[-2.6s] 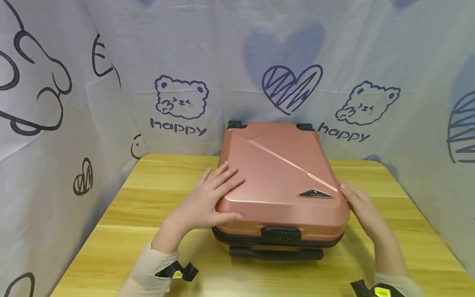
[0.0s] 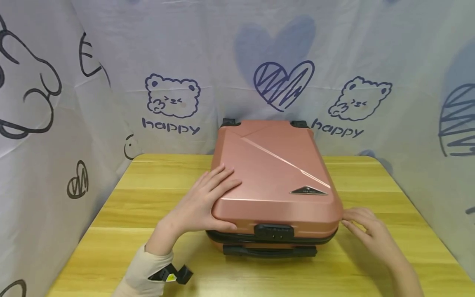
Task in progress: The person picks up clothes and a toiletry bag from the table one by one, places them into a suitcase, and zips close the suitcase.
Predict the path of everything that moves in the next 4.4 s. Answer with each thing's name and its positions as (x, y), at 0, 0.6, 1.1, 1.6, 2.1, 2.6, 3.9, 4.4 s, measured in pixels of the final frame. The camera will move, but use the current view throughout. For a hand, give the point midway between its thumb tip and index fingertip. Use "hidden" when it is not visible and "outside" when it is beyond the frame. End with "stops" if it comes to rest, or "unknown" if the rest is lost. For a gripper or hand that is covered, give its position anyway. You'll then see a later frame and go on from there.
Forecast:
left hand: (237, 201) (233, 198) (235, 200) (266, 229) (274, 227) (276, 223) (279, 219) (279, 217)
right hand: (334, 217) (335, 219) (335, 223) (333, 221) (332, 222) (333, 228) (331, 246) (327, 248)

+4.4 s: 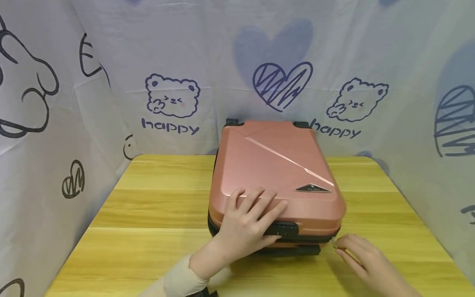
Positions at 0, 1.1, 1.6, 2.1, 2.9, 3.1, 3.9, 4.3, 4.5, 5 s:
left hand: (280, 216) (269, 217) (268, 217) (253, 216) (277, 268) (285, 269) (283, 251) (281, 251) (281, 250) (270, 241)
right hand: (326, 245) (297, 246) (283, 245) (301, 236) (300, 203) stops

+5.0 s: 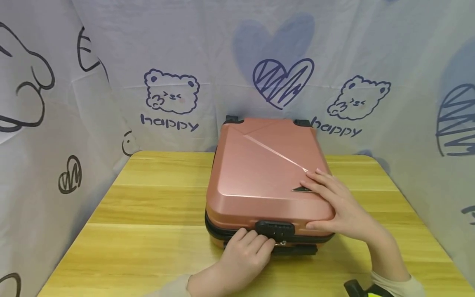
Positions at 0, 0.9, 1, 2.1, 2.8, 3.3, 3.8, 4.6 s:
left hand: (268, 238) (267, 247) (265, 247) (216, 242) (219, 238) (217, 237) (216, 234) (215, 232)
right hand: (299, 202) (300, 201) (300, 201) (301, 201) (301, 201) (281, 208) (262, 213) (267, 211)

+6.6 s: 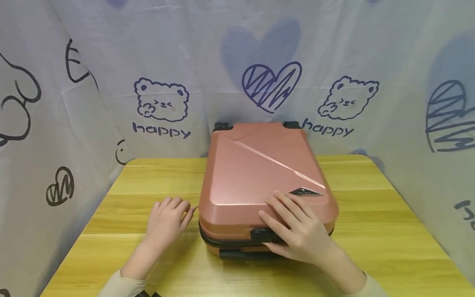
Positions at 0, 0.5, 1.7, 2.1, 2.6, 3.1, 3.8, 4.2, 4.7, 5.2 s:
pink hard-shell suitcase: (266, 182) (265, 180) (265, 182) (270, 189) (271, 193) (272, 186) (266, 181) (262, 176) (262, 173) (261, 171)
left hand: (193, 205) (194, 204) (199, 174) (210, 163) (217, 164) (220, 185) (222, 189) (231, 188) (239, 183) (241, 180)
right hand: (259, 222) (257, 217) (257, 220) (285, 226) (323, 201) (316, 174) (293, 195) (300, 180) (302, 171) (311, 165)

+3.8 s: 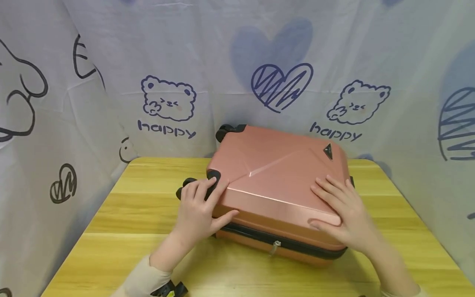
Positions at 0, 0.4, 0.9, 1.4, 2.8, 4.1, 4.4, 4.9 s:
pink hard-shell suitcase: (278, 186) (273, 182) (272, 178) stops
left hand: (232, 193) (240, 193) (249, 188) stops
right hand: (305, 202) (311, 186) (313, 177) (323, 171) (278, 232) (288, 227) stops

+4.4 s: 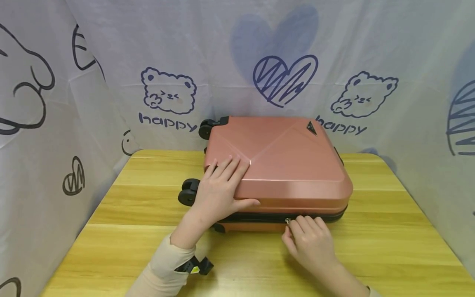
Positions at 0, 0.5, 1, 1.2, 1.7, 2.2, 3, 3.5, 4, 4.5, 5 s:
right hand: (287, 223) (287, 223) (278, 226) (273, 226) (257, 227) (244, 223) (245, 226) (243, 226) (239, 225) (232, 225) (250, 208)

